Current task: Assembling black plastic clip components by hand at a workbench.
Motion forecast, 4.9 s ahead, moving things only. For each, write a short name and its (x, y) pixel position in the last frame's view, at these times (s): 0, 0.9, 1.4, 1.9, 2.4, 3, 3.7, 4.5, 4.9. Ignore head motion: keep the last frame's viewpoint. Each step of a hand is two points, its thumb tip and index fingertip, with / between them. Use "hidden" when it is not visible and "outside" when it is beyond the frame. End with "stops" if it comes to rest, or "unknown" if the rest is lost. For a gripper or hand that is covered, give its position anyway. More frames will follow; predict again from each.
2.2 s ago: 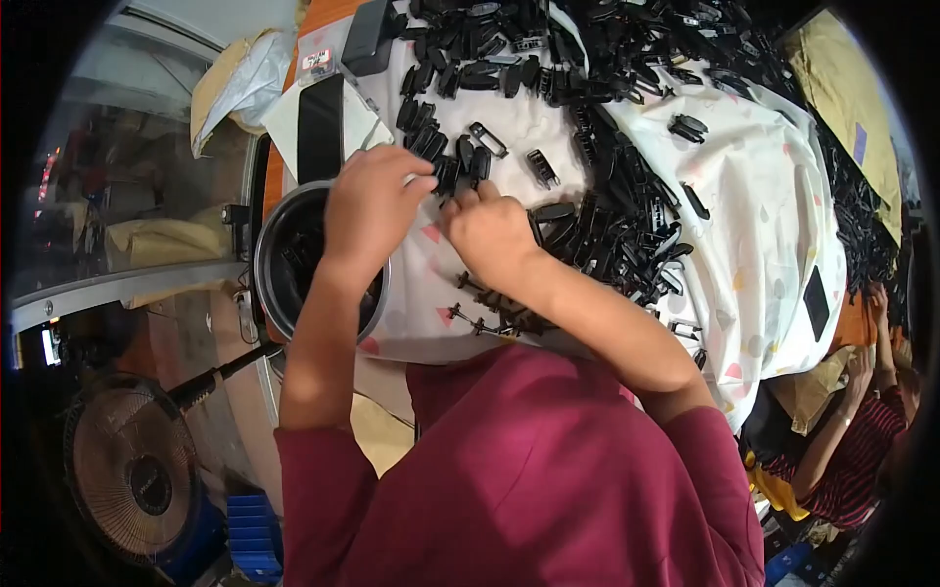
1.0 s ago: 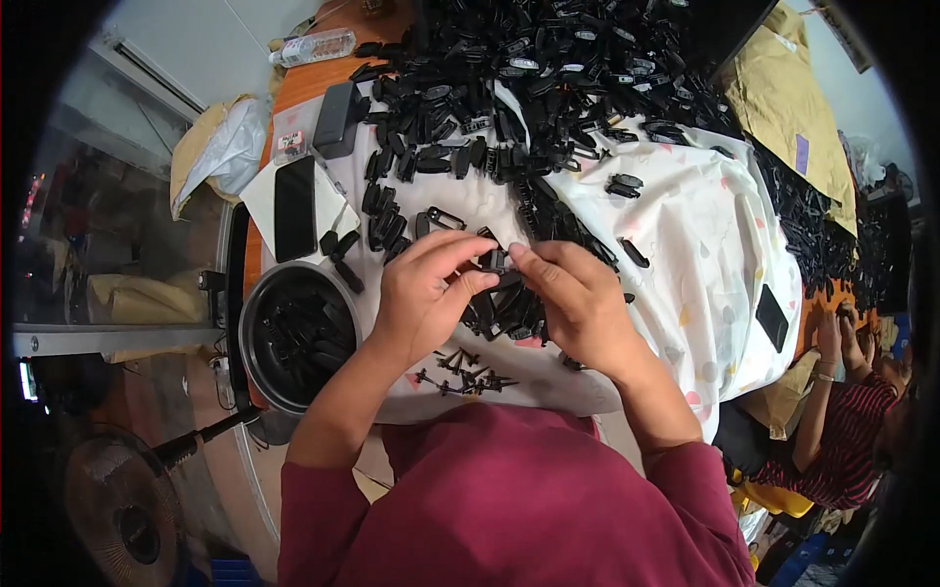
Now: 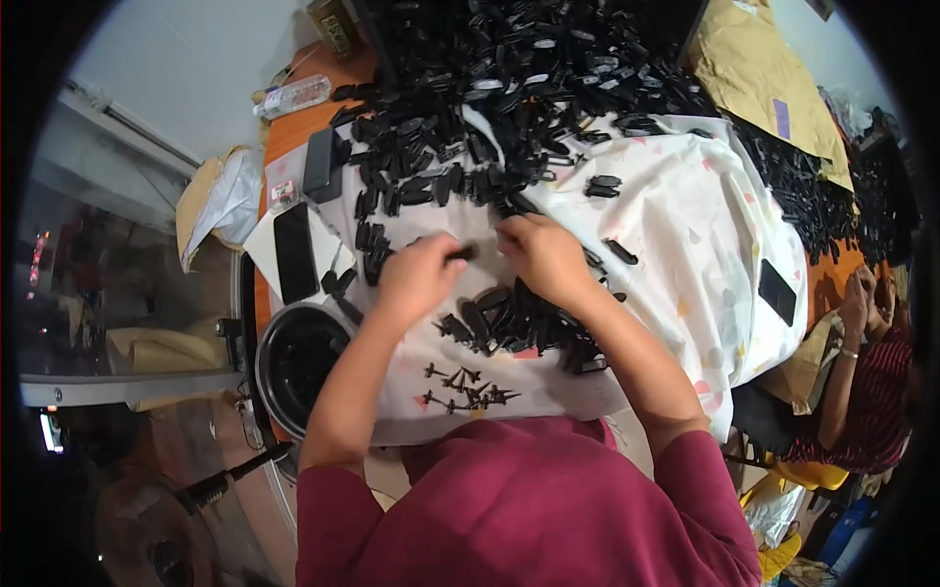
black plastic clip cover: (460, 254) (472, 255) (469, 266) (346, 267) hidden hidden hidden hidden hidden
black plastic clip frame: hidden (510, 248) (490, 268) hidden hidden hidden hidden hidden hidden
black plastic clip cover: hidden hidden hidden hidden (441, 260) (468, 267) (409, 274) (394, 310) (425, 330)
black plastic clip frame: hidden hidden hidden (419, 260) (481, 234) (491, 270) hidden hidden hidden
black plastic clip cover: hidden hidden hidden hidden hidden hidden hidden (412, 259) (444, 280)
left hand: (458, 265)/(450, 251) (472, 271)/(461, 245) (478, 273)/(482, 248) (346, 233)/(350, 227) (439, 278)/(432, 270) (470, 282)/(465, 249) (406, 226)/(412, 235) (416, 260)/(418, 237) (445, 285)/(443, 262)
right hand: (506, 248)/(506, 232) (513, 267)/(500, 233) (505, 284)/(491, 254) (433, 263)/(429, 241) (487, 242)/(480, 223) (509, 283)/(490, 256) (500, 257)/(501, 223) (503, 328)/(508, 314) (491, 285)/(493, 271)

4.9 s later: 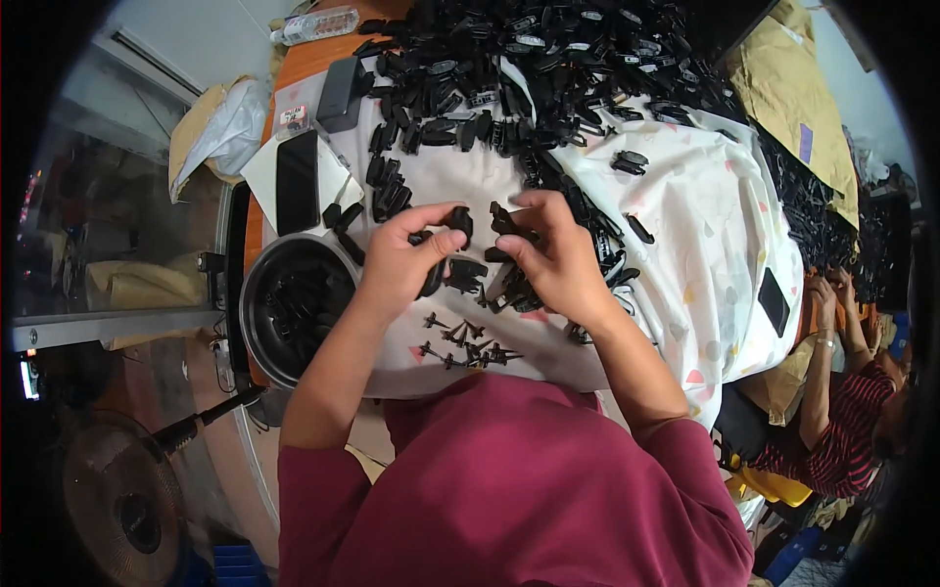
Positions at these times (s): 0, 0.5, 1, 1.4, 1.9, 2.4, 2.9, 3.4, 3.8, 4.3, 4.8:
black plastic clip cover: (432, 277) (465, 276) (419, 295) hidden hidden hidden hidden hidden hidden hidden hidden
black plastic clip cover: (460, 226) (495, 220) (458, 246) hidden hidden hidden hidden hidden hidden hidden hidden
black plastic clip frame: (510, 225) (519, 231) (464, 261) hidden hidden hidden hidden hidden hidden hidden hidden
black plastic clip frame: hidden hidden hidden hidden (484, 269) (516, 249) (517, 247) hidden hidden hidden hidden
black plastic clip cover: hidden hidden hidden hidden (526, 236) (550, 234) (534, 240) (523, 233) hidden hidden hidden
black plastic clip cover: hidden hidden hidden hidden hidden hidden hidden hidden hidden (482, 236) (508, 239)
left hand: (461, 231)/(460, 207) (497, 235)/(494, 203) (425, 243)/(434, 220) (382, 293)/(378, 265) (488, 288)/(490, 254) (515, 263)/(512, 214) (515, 268)/(511, 230) (505, 229)/(511, 202) (468, 251)/(473, 239) (481, 248)/(476, 230) (507, 256)/(507, 221)
right hand: (508, 238)/(512, 224) (536, 246)/(517, 209) (487, 267)/(490, 241) (505, 285)/(501, 274) (518, 253)/(522, 217) (557, 224)/(554, 210) (549, 227)/(559, 238) (533, 244)/(542, 236) (593, 205)/(591, 199) (544, 251)/(559, 241) (552, 236)/(535, 234)

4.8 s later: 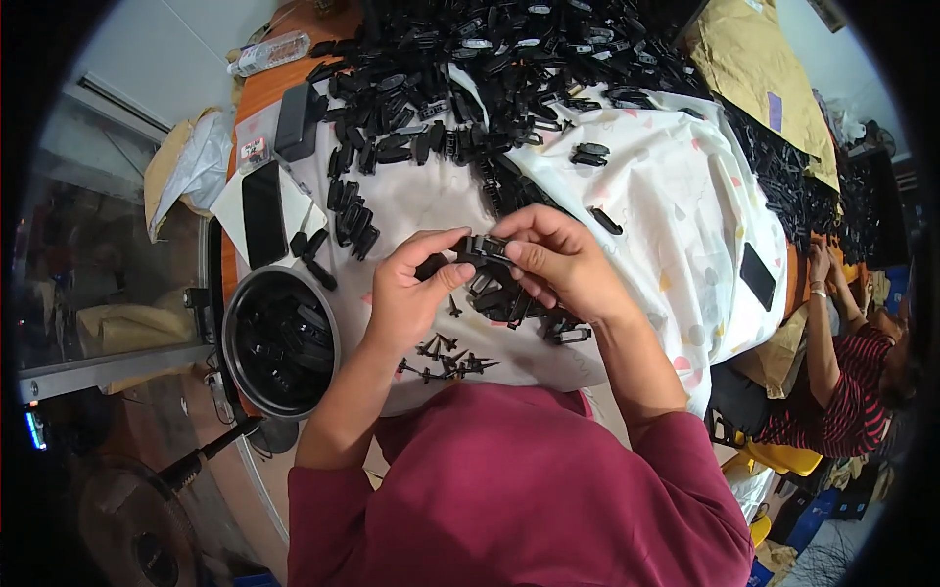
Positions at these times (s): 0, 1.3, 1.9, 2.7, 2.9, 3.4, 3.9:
black plastic clip cover: (467, 251) (416, 255) hidden hidden hidden hidden hidden
black plastic clip cover: hidden hidden (450, 240) (446, 254) (453, 256) (475, 256) (464, 268)
black plastic clip frame: hidden hidden (483, 243) (467, 248) (477, 243) (494, 257) (471, 280)
left hand: (468, 269)/(464, 233) (414, 217)/(420, 222) (443, 251)/(439, 246) (451, 265)/(443, 234) (458, 268)/(447, 232) (482, 269)/(474, 235) (448, 276)/(448, 247)
right hand: (509, 245)/(492, 244) (537, 209)/(536, 200) (504, 265)/(506, 264) (490, 249)/(467, 214) (495, 256)/(474, 211) (514, 269)/(494, 226) (486, 285)/(479, 263)

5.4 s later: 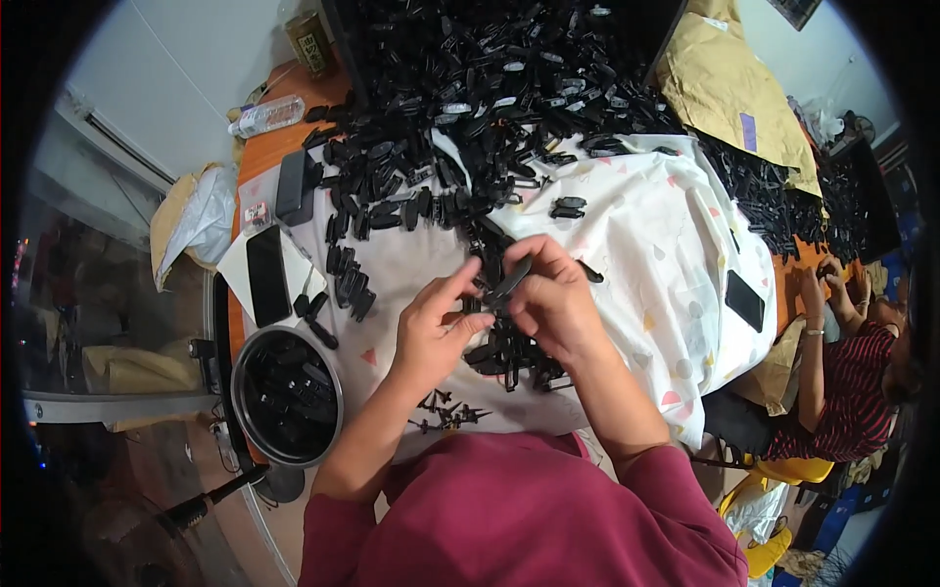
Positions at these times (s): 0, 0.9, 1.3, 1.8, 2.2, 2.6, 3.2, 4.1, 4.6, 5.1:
black plastic clip cover: (510, 282) (508, 307) (494, 303) hidden hidden hidden hidden hidden hidden hidden
black plastic clip frame: (474, 304) (493, 309) hidden hidden hidden hidden hidden hidden hidden hidden
black plastic clip cover: hidden hidden hidden hidden (464, 350) (430, 328) (464, 315) (481, 318) (460, 304) hidden
black plastic clip frame: hidden hidden hidden hidden (494, 333) (464, 319) (487, 316) (498, 323) (463, 313) hidden
left hand: (490, 319)/(472, 267) (488, 318)/(482, 284) (481, 311)/(469, 278) (475, 361)/(465, 345) (461, 358)/(451, 342) (461, 335)/(452, 303) (472, 331)/(460, 301) (490, 336)/(486, 304) (433, 298)/(452, 288) (478, 374)/(485, 364)
right hand: (511, 283)/(510, 254) (518, 290)/(520, 300) (501, 316)/(513, 297) (509, 360)/(493, 345) (512, 338)/(498, 322) (489, 329)/(486, 308) (516, 331)/(501, 300) (514, 345)/(503, 313) (465, 320)/(472, 295) (503, 318)/(516, 312)

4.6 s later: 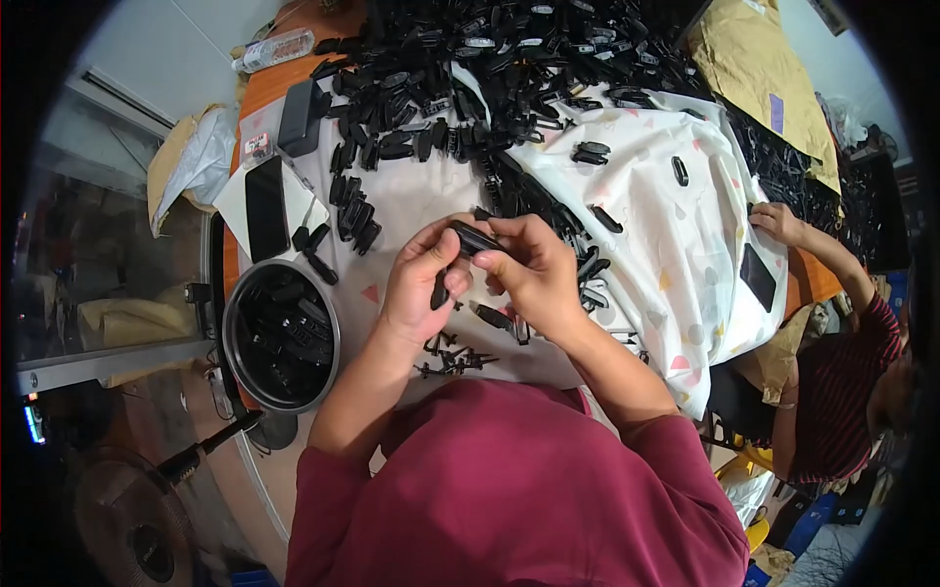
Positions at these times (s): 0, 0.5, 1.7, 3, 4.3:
black plastic clip cover: (492, 317) (504, 318) (499, 270) hidden hidden
black plastic clip frame: (520, 327) (520, 327) (520, 327) (533, 290) (513, 265)
left hand: (446, 230)/(468, 222) (486, 318)/(494, 308) (499, 286)/(494, 258) (463, 230)/(473, 208) (506, 276)/(502, 245)
right hand: (478, 258)/(487, 231) (518, 259)/(532, 255) (548, 290)/(538, 256) (533, 301)/(535, 281) (528, 264)/(525, 260)

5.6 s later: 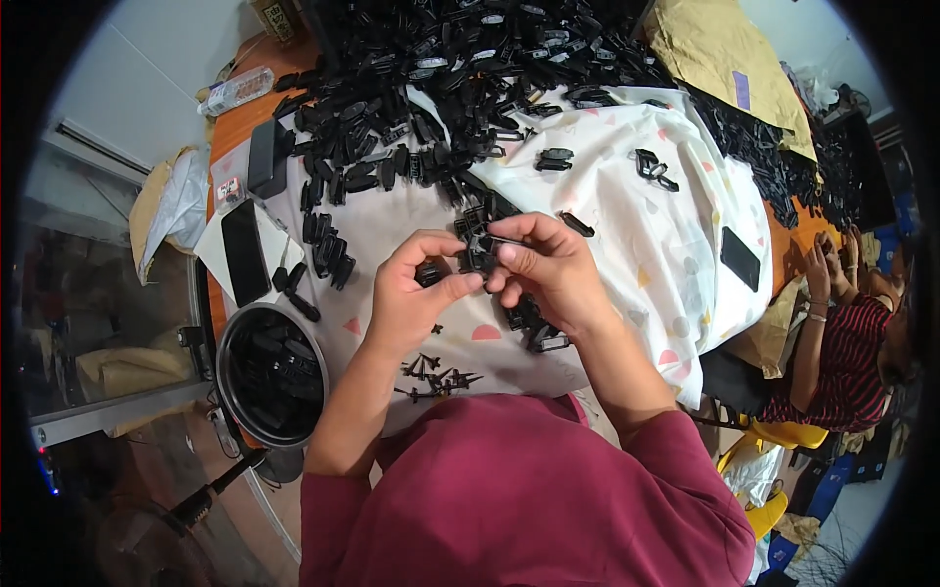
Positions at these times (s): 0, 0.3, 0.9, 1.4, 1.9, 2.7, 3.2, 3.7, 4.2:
black plastic clip cover: (499, 244) (500, 262) (502, 269) (494, 275) hidden hidden hidden hidden hidden
black plastic clip frame: hidden hidden hidden hidden (482, 261) (473, 270) (478, 281) (484, 290) hidden
black plastic clip cover: hidden hidden hidden hidden hidden (497, 267) (502, 275) stops
left hand: (475, 278)/(463, 239) (482, 279)/(475, 248) (484, 287)/(480, 260) (471, 269)/(481, 259) (472, 270)/(472, 251) (485, 281)/(477, 249) (483, 293)/(474, 263) (484, 299)/(484, 278) (485, 271)/(484, 250)
right hand: (504, 244)/(494, 227) (516, 247)/(506, 250) (516, 261)/(516, 267) (501, 290)/(505, 261) (573, 214)/(570, 197) (492, 278)/(492, 265) (523, 255)/(514, 257) (519, 275)/(520, 281) (518, 280)/(516, 260)

